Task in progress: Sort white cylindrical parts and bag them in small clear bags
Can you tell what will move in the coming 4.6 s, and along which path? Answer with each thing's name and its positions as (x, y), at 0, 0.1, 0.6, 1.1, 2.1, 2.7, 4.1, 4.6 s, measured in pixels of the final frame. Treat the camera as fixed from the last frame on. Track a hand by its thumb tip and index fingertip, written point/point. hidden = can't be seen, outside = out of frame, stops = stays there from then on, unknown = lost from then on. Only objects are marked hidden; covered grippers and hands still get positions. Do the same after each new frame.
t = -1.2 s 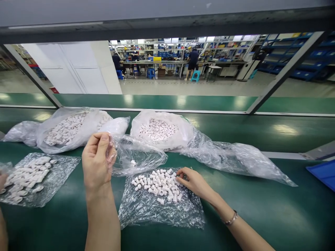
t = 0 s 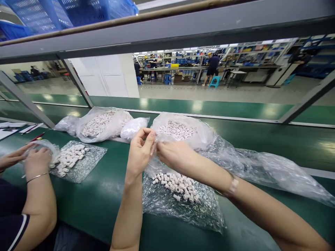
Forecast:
small clear plastic bag: (155, 158) (153, 156) (144, 154) (148, 147) (145, 150) (146, 150) (139, 149) (147, 149)
handful of white cylindrical parts: hidden hidden (196, 199) (197, 198) (215, 194) (212, 198) hidden hidden
left hand: (156, 132)/(156, 137) (153, 132)/(153, 136) (124, 127)/(123, 130) (129, 128)/(127, 130) (126, 128)/(125, 130) (126, 127)/(126, 130) (136, 128)/(135, 132) (134, 127)/(132, 131)
right hand: (158, 151)/(160, 154) (152, 148)/(151, 151) (200, 198)/(203, 194) (197, 203)/(198, 197) (212, 180)/(203, 190) (207, 190)/(205, 198) (148, 154)/(143, 148) unknown

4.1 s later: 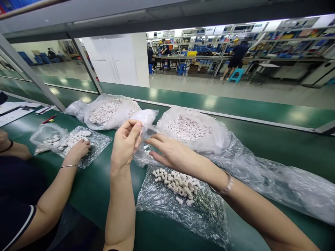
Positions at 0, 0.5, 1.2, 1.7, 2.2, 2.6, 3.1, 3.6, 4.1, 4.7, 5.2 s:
small clear plastic bag: (144, 148) (154, 148) (156, 148) (156, 149) (155, 149) (154, 149) (154, 149) (154, 149) (153, 149) (152, 150) (141, 150)
handful of white cylindrical parts: hidden hidden hidden (198, 191) (200, 191) (197, 193) (193, 197) (192, 196) (193, 192) (195, 186) hidden

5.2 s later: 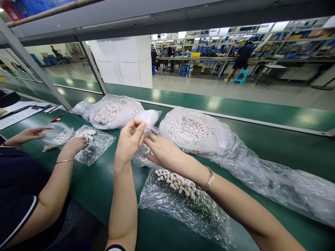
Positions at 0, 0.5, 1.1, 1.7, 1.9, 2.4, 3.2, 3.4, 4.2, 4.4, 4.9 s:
small clear plastic bag: (146, 148) (154, 149) (155, 149) (156, 149) (157, 149) (157, 149) (157, 149) (157, 149) (155, 149) (154, 147) (150, 148)
handful of white cylindrical parts: hidden hidden hidden (201, 185) (202, 186) (216, 191) (214, 191) (214, 191) (206, 182) (191, 157) hidden
right hand: (148, 151)/(145, 143) (193, 199)/(200, 201) (192, 200)/(196, 198) (203, 186)/(201, 184) (197, 185)/(196, 184) (208, 186)/(203, 186) (205, 185)/(206, 186) (207, 186)/(206, 188) (201, 180)/(203, 177) (182, 158)/(182, 153) (167, 146)/(164, 147)

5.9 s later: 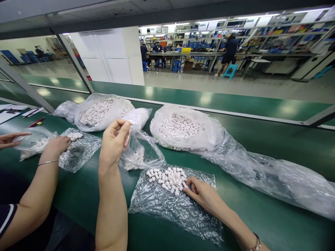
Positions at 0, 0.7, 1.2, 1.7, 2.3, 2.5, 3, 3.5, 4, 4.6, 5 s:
small clear plastic bag: (141, 151) (140, 151) (140, 151) (140, 150) (138, 151) (138, 150) (125, 155) (135, 151) stops
handful of white cylindrical parts: (186, 185) (185, 179) (191, 175) (207, 176) (193, 183) (195, 175) hidden hidden hidden hidden hidden
handful of white cylindrical parts: hidden hidden hidden hidden hidden hidden hidden (179, 187) (193, 182) (182, 176) (199, 175)
left hand: (131, 123)/(131, 126) (129, 123)/(130, 126) (128, 123)/(129, 126) (128, 123)/(129, 126) (127, 122)/(129, 126) (129, 123)/(130, 126) (122, 123)/(123, 126) (127, 123)/(127, 126) stops
right hand: (185, 188)/(189, 189) (185, 182)/(184, 179) (188, 172)/(188, 172) (203, 164)/(199, 173) (184, 180)/(183, 180) (185, 171)/(180, 171) (126, 154)/(124, 149) (181, 189)/(183, 189) (192, 177)/(186, 180) (179, 176)/(181, 176) (189, 170)/(188, 171)

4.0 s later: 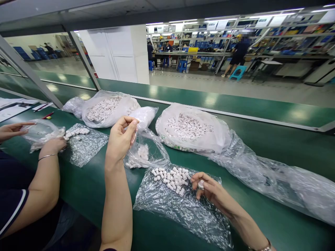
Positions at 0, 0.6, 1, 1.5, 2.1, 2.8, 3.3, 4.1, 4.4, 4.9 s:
small clear plastic bag: (146, 149) (146, 148) (147, 148) (147, 148) (146, 149) (146, 149) (144, 149) (131, 153) (141, 150) (144, 149)
handful of white cylindrical parts: (201, 184) (188, 177) (206, 178) (210, 176) (198, 171) (192, 186) (195, 183) hidden hidden hidden
left hand: (139, 121)/(138, 123) (139, 121)/(138, 123) (140, 121)/(139, 123) (140, 121)/(140, 123) (139, 121)/(139, 123) (139, 121)/(139, 123) (138, 120)/(137, 123) (132, 120)/(132, 123) (135, 120)/(135, 123) (138, 121)/(137, 124)
right hand: (200, 179)/(193, 181) (186, 177)/(187, 177) (196, 172)/(195, 173) (208, 162)/(200, 170) (197, 166)/(191, 168) (186, 186)/(186, 185) (191, 181)/(190, 181) (129, 149)/(130, 149) (176, 164)/(173, 166) (184, 182)/(185, 183)

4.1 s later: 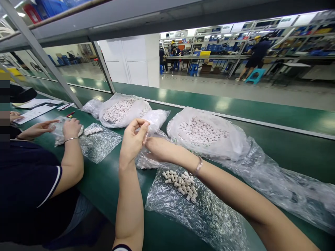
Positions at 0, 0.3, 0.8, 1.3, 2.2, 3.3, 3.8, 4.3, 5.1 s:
small clear plastic bag: (149, 153) (158, 152) (161, 151) (161, 150) hidden (160, 151) stops
handful of white cylindrical parts: hidden hidden (193, 187) (193, 188) (197, 188) (210, 198) (203, 198) (200, 196) (197, 183)
right hand: (145, 150)/(145, 150) (191, 168)/(188, 170) (197, 188)/(198, 189) (195, 189)/(197, 190) (200, 188)/(199, 191) (199, 194)/(199, 197) (202, 195)/(199, 200) (192, 193)/(193, 190) (195, 183)/(195, 181)

